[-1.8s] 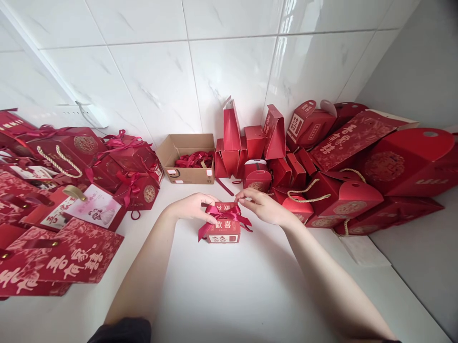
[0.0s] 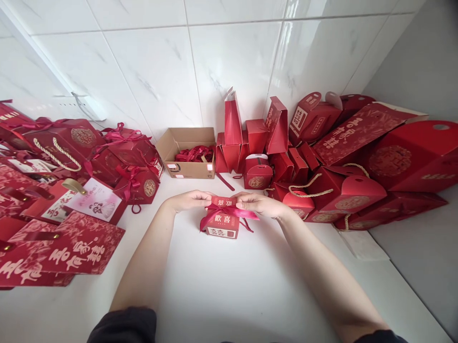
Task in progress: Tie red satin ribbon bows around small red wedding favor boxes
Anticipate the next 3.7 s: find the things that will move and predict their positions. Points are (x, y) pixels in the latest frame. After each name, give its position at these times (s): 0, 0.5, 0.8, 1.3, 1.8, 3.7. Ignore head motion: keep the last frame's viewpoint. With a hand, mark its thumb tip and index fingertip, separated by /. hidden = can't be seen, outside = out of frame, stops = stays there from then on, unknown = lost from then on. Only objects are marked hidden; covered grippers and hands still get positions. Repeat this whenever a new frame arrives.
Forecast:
left hand: (214, 205)/(214, 210) (214, 203)/(208, 211) (218, 203)/(209, 209) (221, 211)/(202, 207) (213, 197)/(210, 204) (216, 203)/(205, 212)
right hand: (237, 204)/(235, 212) (240, 197)/(247, 207) (241, 215)/(249, 222) (240, 230)/(246, 238) (256, 211)/(249, 211) (224, 204)/(228, 214)

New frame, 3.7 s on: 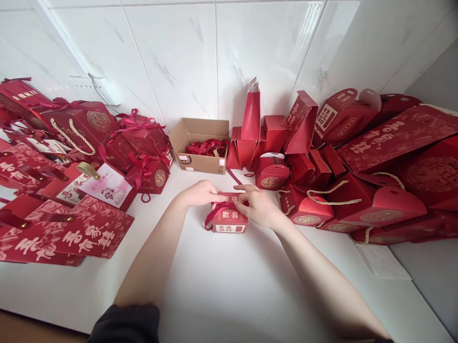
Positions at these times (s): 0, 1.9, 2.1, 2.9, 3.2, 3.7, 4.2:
small red favor box with ribbon bow: (230, 214) (235, 215) (236, 213) (243, 215) stops
left hand: (229, 200)/(216, 208) (235, 209)/(214, 205) (230, 198)/(230, 193) (234, 178)/(221, 197) (230, 183)/(213, 194) (221, 181)/(206, 190) (216, 178)/(198, 186)
right hand: (236, 202)/(240, 213) (245, 203)/(257, 209) (248, 196)/(245, 197) (238, 223)/(228, 180) (239, 213)/(243, 169) (229, 224)/(229, 180) (221, 234)/(222, 186)

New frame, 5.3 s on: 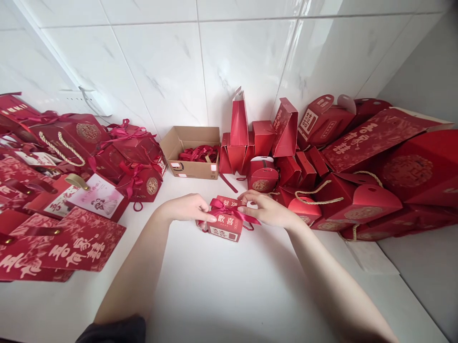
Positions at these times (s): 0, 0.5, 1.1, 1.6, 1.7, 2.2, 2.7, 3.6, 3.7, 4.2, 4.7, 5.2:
small red favor box with ribbon bow: (226, 219) (230, 229) (228, 229) (216, 216) (215, 215) (216, 211) (216, 220) (220, 219) stops
left hand: (219, 220)/(203, 224) (219, 239)/(206, 238) (221, 221)/(219, 217) (217, 199)/(204, 208) (216, 198)/(203, 208) (211, 215)/(200, 219) (215, 209)/(206, 218) (223, 210)/(203, 213) (223, 211)/(204, 214) (217, 214)/(209, 220) (225, 212)/(207, 218) (224, 214)/(209, 217)
right hand: (239, 208)/(243, 211) (242, 213)/(251, 219) (242, 201)/(239, 201) (223, 238)/(218, 242) (223, 235)/(219, 238) (218, 246)/(208, 240) (240, 238)/(234, 244) (240, 207)/(238, 197) (243, 208)/(239, 200) (255, 203)/(251, 204) (234, 235)/(246, 245) (237, 224)/(248, 236)

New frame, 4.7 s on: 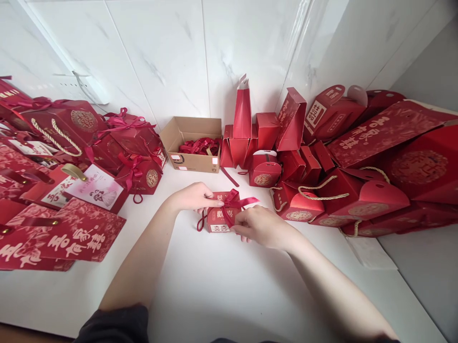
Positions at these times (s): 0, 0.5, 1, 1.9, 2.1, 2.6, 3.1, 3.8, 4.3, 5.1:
small red favor box with ribbon bow: (223, 212) (224, 213) (227, 221) (227, 219) stops
left hand: (226, 205)/(208, 211) (225, 208)/(209, 211) (225, 220)/(213, 216) (231, 222)/(217, 216) (230, 222)/(217, 216) (231, 220)/(218, 218) (227, 202)/(204, 206) (226, 206)/(210, 212) (227, 210)/(218, 214) (228, 203)/(214, 213)
right hand: (235, 228)/(247, 239) (239, 218)/(250, 230) (236, 204)/(241, 212) (242, 205)/(247, 214) (242, 206)/(247, 215) (241, 207)/(248, 215) (245, 191)/(256, 207) (246, 220)/(255, 223) (253, 218)/(253, 219) (240, 205)/(248, 214)

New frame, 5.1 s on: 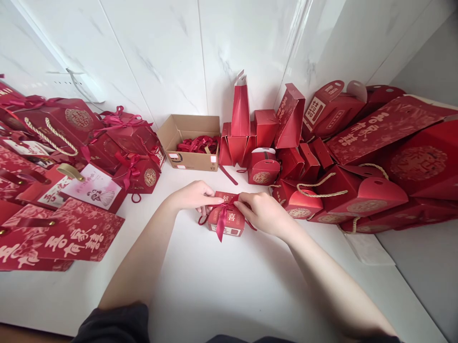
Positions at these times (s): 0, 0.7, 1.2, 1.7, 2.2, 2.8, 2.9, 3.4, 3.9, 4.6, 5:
small red favor box with ribbon bow: (227, 214) (232, 209) (232, 210) (232, 211) (231, 212) (229, 213) (229, 213) (230, 214) (230, 213) (232, 215) (241, 220)
left hand: (226, 201)/(212, 211) (229, 196)/(216, 208) (230, 199)/(218, 209) (230, 197)/(217, 207) (234, 205)/(210, 205) (226, 199)/(213, 206) (226, 199)/(213, 206) (227, 201)/(215, 207) (230, 197)/(230, 192) (231, 207)/(231, 207) (233, 197)/(236, 188)
right hand: (238, 203)/(246, 213) (239, 194)/(251, 209) (238, 198)/(248, 212) (240, 205)/(252, 218) (253, 219)/(261, 229) (233, 206)/(230, 204) (233, 207)/(231, 205) (234, 209)/(235, 208) (249, 195)/(250, 196) (252, 213)/(260, 219) (266, 203)/(265, 204)

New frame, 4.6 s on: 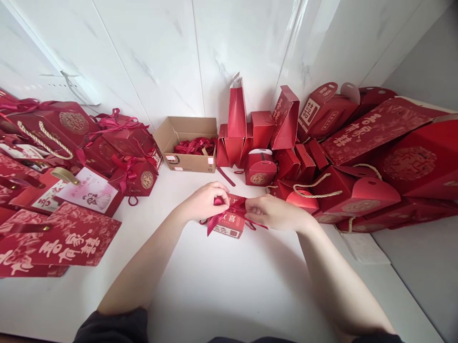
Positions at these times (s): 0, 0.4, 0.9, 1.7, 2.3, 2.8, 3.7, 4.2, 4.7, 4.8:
small red favor box with ribbon bow: (228, 217) (236, 223) (236, 223) (236, 223) (236, 223) (236, 223) (236, 223) (234, 226) (229, 218) (231, 217)
left hand: (228, 209)/(228, 209) (229, 200)/(233, 190) outside/(319, 138) (285, 271)/(332, 243) (265, 217)/(279, 198) (290, 265)/(254, 245) (223, 186)/(222, 179) (216, 217)/(204, 207) (215, 223)/(216, 235) (213, 221)/(214, 233)
right hand: (249, 215)/(257, 221) (262, 205)/(261, 206) (283, 272)/(271, 217) (265, 319)/(229, 295) (276, 208)/(274, 157) unknown

